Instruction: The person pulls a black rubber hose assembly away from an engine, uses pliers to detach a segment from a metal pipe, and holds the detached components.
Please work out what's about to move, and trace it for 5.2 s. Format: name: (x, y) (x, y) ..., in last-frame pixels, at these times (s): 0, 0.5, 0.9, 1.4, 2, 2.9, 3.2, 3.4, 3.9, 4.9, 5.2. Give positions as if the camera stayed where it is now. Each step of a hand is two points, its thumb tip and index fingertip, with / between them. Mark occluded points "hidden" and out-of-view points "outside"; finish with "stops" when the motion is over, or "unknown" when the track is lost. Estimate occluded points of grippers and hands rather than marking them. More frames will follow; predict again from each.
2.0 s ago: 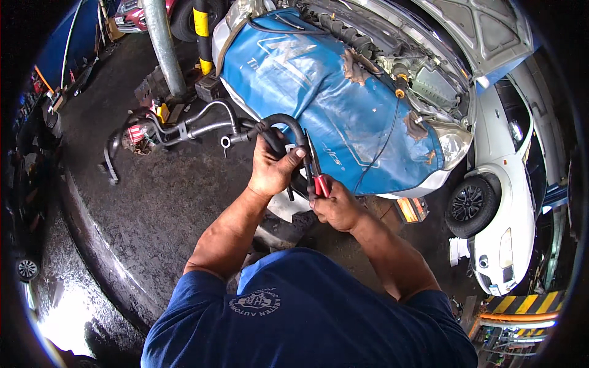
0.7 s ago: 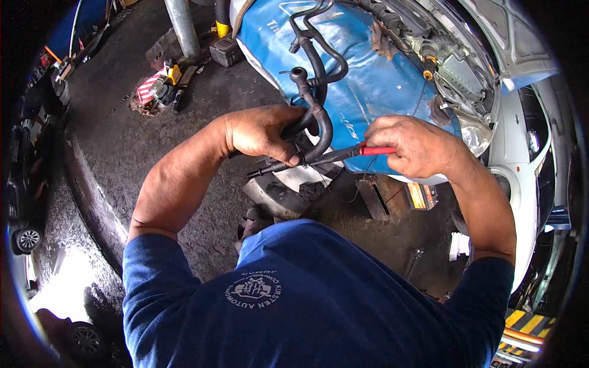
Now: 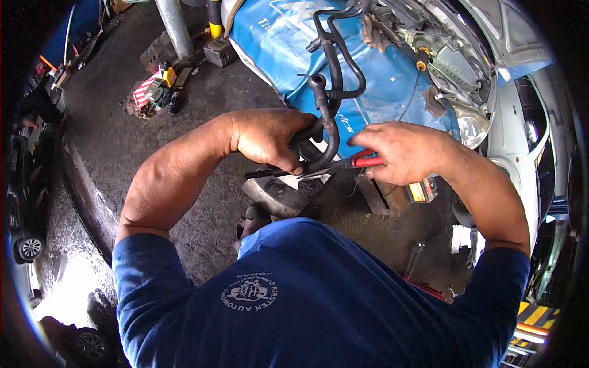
black hose and metal pipe assembly: (336, 92) (327, 92) (324, 92) (316, 100) (323, 104) (335, 106) (318, 96) (327, 103) (327, 104) (304, 103) (306, 99)
red-handled long-nose pliers: (351, 163) (354, 171) (353, 171) (351, 172) (351, 162) (354, 175) (349, 163) (348, 168) (336, 171) (335, 166) (336, 152)
left hand: (297, 171)/(315, 137) (301, 173)/(315, 139) (302, 176)/(316, 135) (299, 179)/(308, 143) (308, 176)/(316, 143) (311, 182)/(326, 148) (310, 174)/(318, 141) (306, 166)/(315, 128) (272, 171)/(291, 131) (257, 172)/(274, 134) (254, 169)/(271, 128)
right hand: (376, 165)/(367, 151) (372, 178)/(364, 165) (374, 179)/(364, 163) (373, 177)/(363, 166) (376, 164)/(367, 151) (374, 177)/(367, 169) (373, 166)/(364, 156) (369, 175)/(359, 164) (359, 177)/(351, 169) (357, 168)/(349, 164) (360, 154)/(347, 142)

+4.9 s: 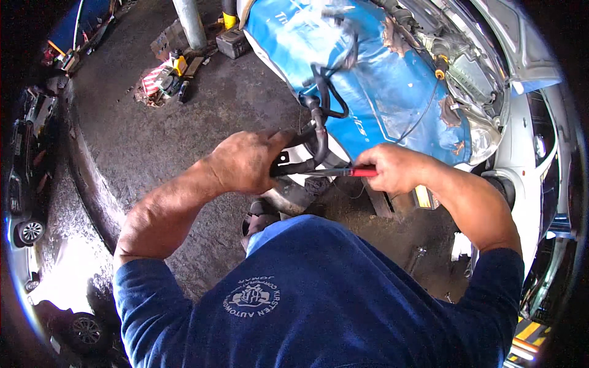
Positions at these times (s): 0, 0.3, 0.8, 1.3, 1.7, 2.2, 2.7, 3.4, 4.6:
black hose and metal pipe assembly: (324, 106) (327, 101) (320, 94) (321, 91) (327, 94) (320, 89) (290, 75) (297, 62) (294, 67)
red-handled long-nose pliers: (350, 172) (353, 159) (357, 161) (356, 153) (352, 129) (350, 105) (343, 159) (338, 155) (340, 151)
left hand: (270, 172)/(291, 135) (268, 170)/(288, 129) (273, 167)/(284, 123) (280, 165)/(289, 120) (290, 171)/(295, 124) (292, 172)/(293, 132) (285, 161)/(281, 120) (286, 141)/(278, 105) (297, 142)/(284, 119)
right hand: (373, 177)/(364, 171) (377, 163)/(364, 149) (375, 170)/(369, 152) (356, 165)/(355, 156) (342, 151)/(344, 145) (341, 125)/(342, 123) (349, 172)/(357, 173) (349, 170)/(349, 160) (352, 158)/(349, 145)

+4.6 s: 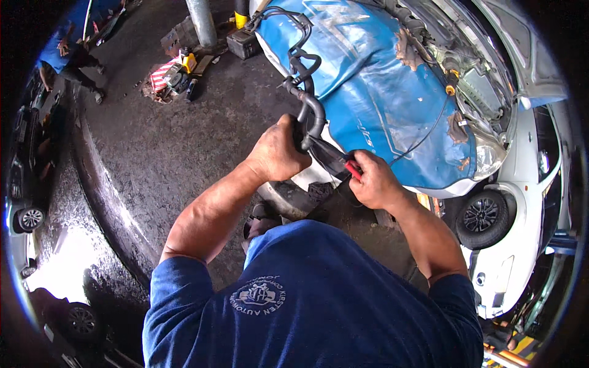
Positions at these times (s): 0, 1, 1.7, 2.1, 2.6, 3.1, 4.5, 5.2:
black hose and metal pipe assembly: (305, 77) (309, 81) (319, 90) (321, 90) (317, 101) (323, 113) (299, 84) (293, 81)
red-handled long-nose pliers: (346, 164) (334, 181) (342, 191) (343, 185) (331, 182) (321, 174) (332, 181) (337, 176)
left hand: (305, 154)/(292, 130) (292, 148)/(284, 128) (302, 163)/(297, 139) (303, 165)/(299, 135) (297, 171)/(299, 143) (297, 180)/(306, 152) (284, 159)/(278, 134) (283, 164)/(275, 136)
right hand: (357, 171)/(355, 158) (341, 217)/(347, 200) (355, 224)/(359, 196) (354, 217)/(352, 178) (347, 203)/(338, 189) (335, 192)/(332, 182) (347, 199)/(343, 181) (350, 201)/(338, 181)

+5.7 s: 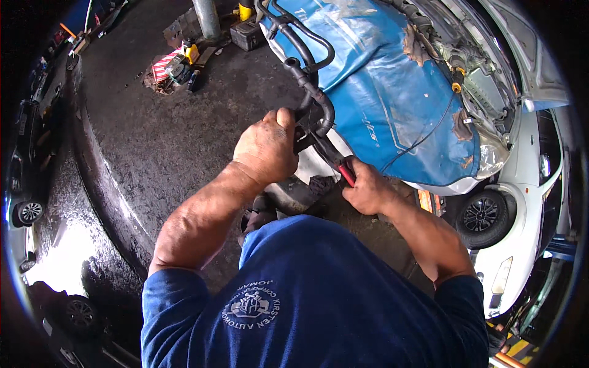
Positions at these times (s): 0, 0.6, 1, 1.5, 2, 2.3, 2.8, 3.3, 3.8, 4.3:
black hose and metal pipe assembly: (310, 68) (332, 61) (302, 64) (297, 49) (304, 62) (294, 70) (305, 64) (299, 60) (303, 60) (302, 52)
red-handled long-nose pliers: (341, 165) (337, 158) (336, 157) (322, 152) (342, 137) (349, 137) (356, 153) (358, 151) (353, 158) (354, 160)
left hand: (285, 143)/(280, 121) (298, 167)/(312, 132) (289, 147)/(288, 122) (293, 143)/(292, 114) (300, 140)/(296, 108) (312, 136)/(310, 105) (317, 148)/(316, 108) (315, 141)/(307, 108) (315, 142)/(304, 110) (314, 136)/(302, 107)
right hand: (347, 185)/(349, 169) (337, 170)/(335, 147) (341, 179)/(339, 163) (328, 188)/(319, 166) (352, 171)/(344, 153) (365, 171)/(362, 158) (379, 178)/(375, 154) (384, 173)/(379, 163) (375, 186)/(373, 176) (372, 181)/(373, 169)

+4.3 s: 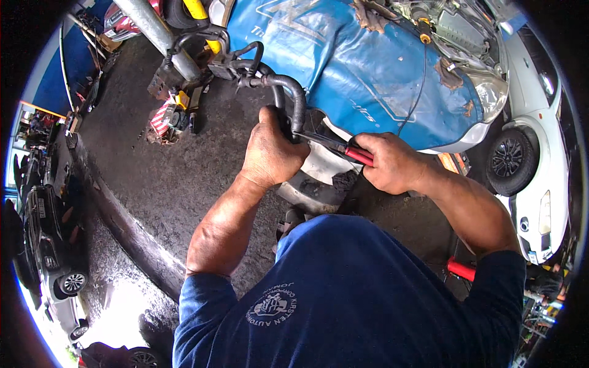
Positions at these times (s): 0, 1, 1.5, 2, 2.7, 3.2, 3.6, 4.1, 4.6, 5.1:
black hose and metal pipe assembly: (258, 72) (280, 79) (282, 87) (286, 99) (281, 72) (278, 89) (277, 88) (293, 90) (299, 90) (280, 82)
red-handled long-nose pliers: (344, 149) (338, 167) (334, 171) (334, 172) (343, 171) (345, 169) (338, 177) (349, 165) (345, 172) (345, 157)
left hand: (298, 141)/(279, 119) (299, 149)/(288, 124) (299, 151)/(290, 127) (300, 164)/(291, 134) (302, 147)/(284, 126) (302, 155)/(289, 137) (304, 155)/(290, 134) (311, 164)/(299, 133) (314, 156)/(306, 130) (305, 158)/(294, 126)
right hand: (369, 162)/(366, 151) (353, 194)/(349, 176) (349, 200)/(344, 181) (357, 192)/(354, 176) (359, 201)/(360, 185) (362, 191)/(361, 173) (354, 208)/(345, 190) (371, 190)/(368, 168) (361, 199)/(355, 180) (367, 190)/(356, 160)

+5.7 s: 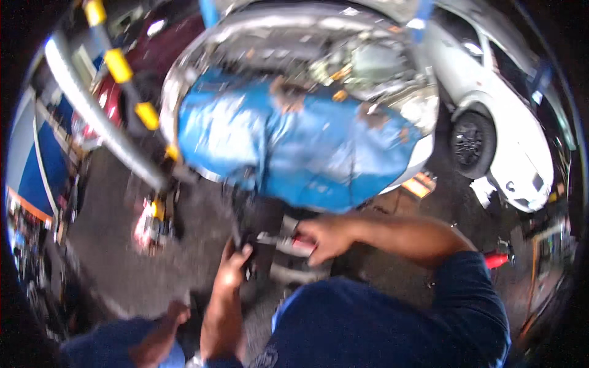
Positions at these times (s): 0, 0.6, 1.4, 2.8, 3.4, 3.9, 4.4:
black hose and metal pipe assembly: (241, 210) (232, 227) (292, 229) (459, 222) (464, 188) (478, 181) (483, 176)
red-handled long-nose pliers: (291, 243) (320, 199) hidden hidden hidden hidden hidden
left hand: (252, 246)/(248, 232) (222, 256)/(235, 237) (288, 261)/(291, 250) (464, 232)/(446, 224) (459, 195)/(453, 187) (464, 181)/(461, 171) (464, 177)/(463, 171)
right hand: (313, 262)/(303, 237) (330, 216)/(328, 203) (291, 72)/(287, 76) (463, 211)/(459, 207) (466, 183)/(462, 177) (475, 173)/(471, 169) (476, 170)/(472, 168)

